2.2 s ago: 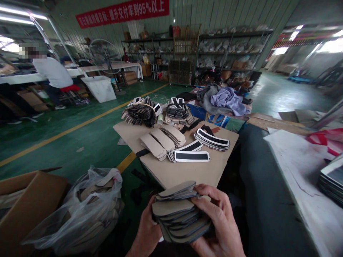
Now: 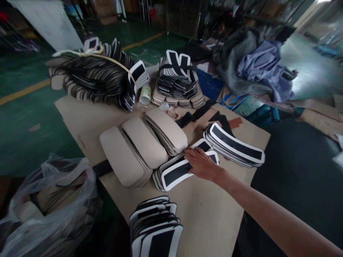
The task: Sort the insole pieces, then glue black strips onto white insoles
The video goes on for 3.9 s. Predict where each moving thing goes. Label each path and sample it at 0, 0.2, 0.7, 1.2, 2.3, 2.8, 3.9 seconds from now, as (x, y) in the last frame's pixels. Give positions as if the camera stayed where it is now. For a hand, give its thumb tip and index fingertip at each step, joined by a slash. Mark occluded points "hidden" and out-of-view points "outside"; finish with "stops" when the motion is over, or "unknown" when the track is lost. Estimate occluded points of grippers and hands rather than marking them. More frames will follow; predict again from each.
stack of beige-backed insoles with black strips: hidden hidden hidden outside hidden outside (174, 239)
small bunch of white insoles with black strips: (185, 170) (186, 171) (188, 172) (191, 239) outside hidden hidden
right hand: (189, 172)/(184, 160) (190, 178)/(185, 163) (190, 176)/(187, 168) (192, 249)/(193, 220) unknown

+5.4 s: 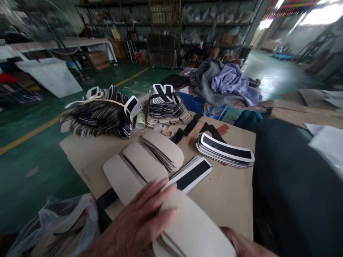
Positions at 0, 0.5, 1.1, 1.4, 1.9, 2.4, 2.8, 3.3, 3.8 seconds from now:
stack of beige-backed insoles with black strips: (190, 228) (187, 135) (181, 138) (178, 139) (176, 142) (173, 140) (178, 139) stops
curved stack of white insoles with black strips: (226, 151) (226, 151) (226, 151) (226, 151) (226, 151) (226, 151) (228, 152) (227, 159) (241, 204)
left hand: (160, 226)/(175, 206) (168, 157)/(169, 146) (168, 157)/(168, 146) (168, 156)/(169, 146) (169, 156)/(169, 147) (169, 153)/(169, 142) (186, 173)/(189, 160) (195, 203)/(198, 187) unknown

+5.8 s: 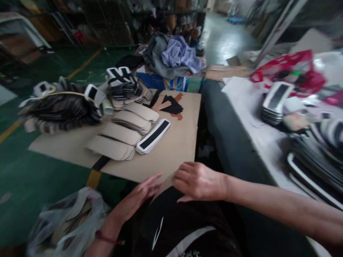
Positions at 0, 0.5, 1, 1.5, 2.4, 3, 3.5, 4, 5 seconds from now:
curved stack of white insoles with black strips: (167, 187) (169, 199) (171, 210) outside outside outside outside outside outside

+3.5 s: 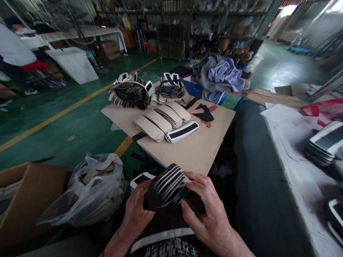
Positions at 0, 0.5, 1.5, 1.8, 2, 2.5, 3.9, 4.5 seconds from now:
curved stack of white insoles with black strips: (164, 188) (166, 187) (162, 190) (161, 190) (163, 190) (165, 190) (155, 188) (149, 190)
left hand: (151, 196)/(154, 183) (152, 195)/(156, 183) (149, 196)/(153, 181) (146, 196)/(151, 183) (146, 196)/(151, 183) (150, 195)/(154, 180) (138, 194)/(145, 180) (134, 194)/(139, 182)
right hand: (188, 202)/(184, 188) (191, 200)/(190, 186) (190, 200)/(185, 185) (190, 197)/(184, 183) (191, 199)/(186, 183) (192, 199)/(191, 175) (185, 189)/(176, 173) (178, 192)/(170, 178)

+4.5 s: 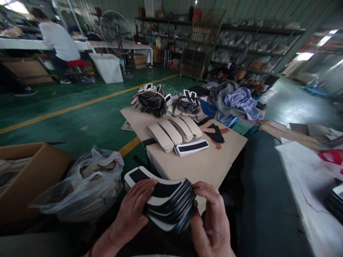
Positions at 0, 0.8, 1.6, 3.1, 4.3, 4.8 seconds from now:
curved stack of white insoles with black strips: (166, 201) (168, 202) (167, 198) (172, 159) hidden hidden
left hand: (145, 202)/(155, 190) (147, 201)/(157, 191) (148, 199)/(157, 187) (174, 162)/(176, 163) unknown
right hand: (197, 211)/(195, 194) (200, 213)/(196, 191) (196, 208)/(194, 186) (195, 151)/(191, 149) (191, 153)/(187, 145) (194, 144)/(192, 145)

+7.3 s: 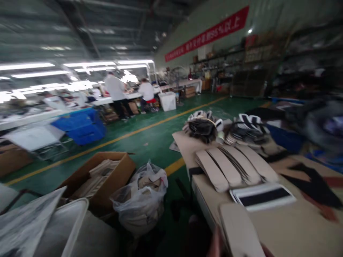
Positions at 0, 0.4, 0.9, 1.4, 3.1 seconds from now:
curved stack of white insoles with black strips: (238, 232) (259, 237) (259, 235) (256, 237) (234, 209)
left hand: (222, 247)/(210, 204) (231, 232)/(215, 194) (240, 218)/(237, 206) (236, 211)/(232, 199) (217, 197)/(231, 203)
right hand: (236, 231)/(237, 215) (251, 245)/(247, 222) outside/(276, 231) outside/(279, 249) (244, 215)/(233, 218)

